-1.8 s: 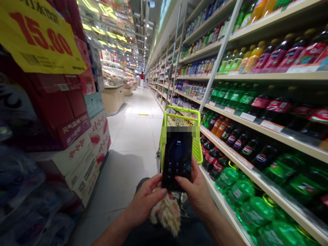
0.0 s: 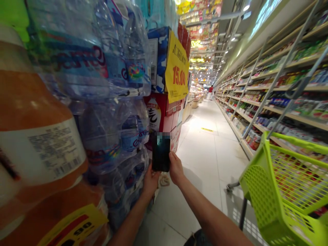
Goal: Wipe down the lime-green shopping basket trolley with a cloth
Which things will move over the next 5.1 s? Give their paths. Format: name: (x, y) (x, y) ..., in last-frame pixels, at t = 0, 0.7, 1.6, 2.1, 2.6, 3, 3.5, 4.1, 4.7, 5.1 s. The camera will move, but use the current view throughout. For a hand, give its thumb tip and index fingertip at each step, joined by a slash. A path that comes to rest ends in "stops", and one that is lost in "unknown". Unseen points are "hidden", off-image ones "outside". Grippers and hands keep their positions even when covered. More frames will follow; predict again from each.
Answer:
lime-green basket trolley: (290, 195) (290, 195) (290, 195) (290, 195) (290, 195) (326, 212) outside outside (318, 224) (311, 221)
beige patterned cloth: (163, 180) (161, 176) (162, 174) (180, 181) (234, 207) (293, 236) outside outside outside outside
black smartphone: (161, 152) (155, 143) stops
left hand: (160, 169)/(157, 160) (159, 166)/(155, 158) (159, 167)/(156, 161) (178, 171)/(176, 168) (173, 162)/(180, 162) outside/(296, 224) outside/(304, 233) outside outside outside
right hand: (170, 152)/(165, 152) (162, 145)/(161, 143) (162, 149)/(159, 149) (179, 177)/(177, 166) (175, 171)/(171, 163) (302, 235)/(293, 222) (317, 244)/(303, 225) outside outside outside

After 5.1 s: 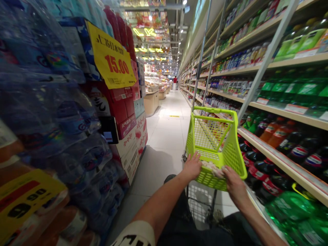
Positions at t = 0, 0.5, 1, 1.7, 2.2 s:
lime-green basket trolley: (214, 148) (213, 148) (212, 145) (220, 152) (215, 153)
beige patterned cloth: (213, 169) (202, 164) (212, 163) (214, 172) (221, 178)
left hand: (201, 168)/(200, 166) (198, 167)/(197, 166) (208, 167)/(211, 155) (210, 176)/(209, 176) (219, 187)/(221, 184)
right hand: (228, 179)/(221, 171) (217, 176)/(208, 168) (214, 165)/(212, 155) (242, 172)/(239, 165) (238, 176)/(230, 171)

